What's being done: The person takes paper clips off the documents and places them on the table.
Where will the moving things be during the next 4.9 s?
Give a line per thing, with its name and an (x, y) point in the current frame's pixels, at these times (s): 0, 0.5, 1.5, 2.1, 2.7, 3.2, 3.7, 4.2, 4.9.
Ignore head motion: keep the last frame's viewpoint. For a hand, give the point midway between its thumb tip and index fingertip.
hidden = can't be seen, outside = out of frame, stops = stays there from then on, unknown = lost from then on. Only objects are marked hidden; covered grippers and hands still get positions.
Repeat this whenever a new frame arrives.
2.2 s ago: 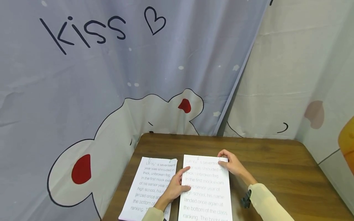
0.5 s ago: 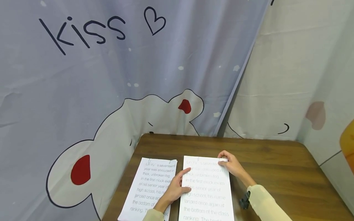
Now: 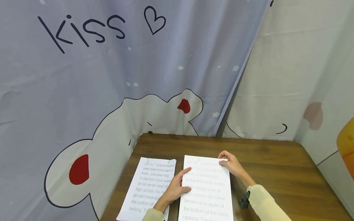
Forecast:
blue paper clip: (221, 160) (221, 160) (222, 160) (229, 158) (236, 163) (235, 168) (233, 168) (229, 167) (234, 171)
right hand: (216, 160) (217, 158) (218, 157) (225, 154) (232, 164) (232, 168) (230, 166) (225, 166) (230, 170)

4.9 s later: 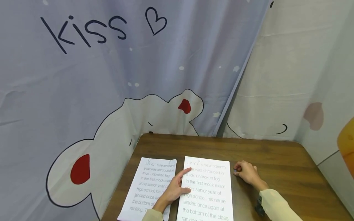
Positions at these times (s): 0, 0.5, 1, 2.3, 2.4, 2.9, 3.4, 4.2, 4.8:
blue paper clip: (199, 160) (199, 160) (199, 160) (202, 162) (203, 161) (209, 157) (220, 155) (237, 162) (238, 170)
right hand: (231, 170) (225, 151) (209, 149) (202, 157) (202, 157) (207, 153) (219, 152) (235, 160) (236, 168)

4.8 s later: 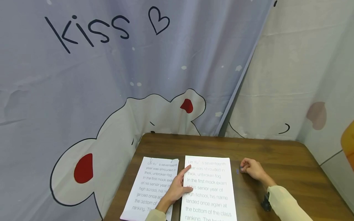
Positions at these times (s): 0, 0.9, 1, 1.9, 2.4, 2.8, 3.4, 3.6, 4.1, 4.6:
left hand: (190, 176) (189, 176) (190, 176) (188, 180) (177, 172) (166, 174) (142, 175) (143, 176) stops

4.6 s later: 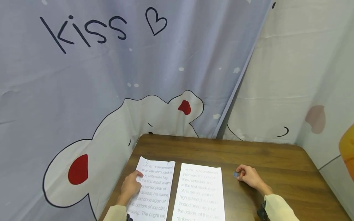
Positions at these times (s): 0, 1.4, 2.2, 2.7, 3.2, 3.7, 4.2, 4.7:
white printed document stack: (150, 190) (155, 182) (186, 186) (198, 189) (201, 188) stops
green paper clip: (168, 163) (168, 163) (168, 163) (168, 163) (212, 162) (213, 162) (214, 160) (217, 156)
left hand: (139, 180) (140, 165) (169, 171) (179, 175) (182, 175) stops
right hand: (234, 174) (233, 169) (225, 158) (217, 149) (212, 157) (213, 157) (216, 157) (219, 153)

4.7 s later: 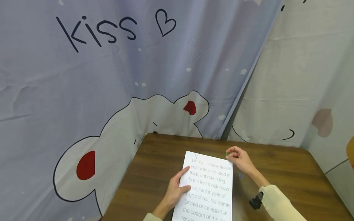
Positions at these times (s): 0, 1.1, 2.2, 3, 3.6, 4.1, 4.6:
green paper clip: (227, 154) (243, 161) (245, 173) (245, 174) stops
right hand: (224, 154) (239, 161) (242, 173) (242, 175) (241, 173) (239, 164) (231, 152)

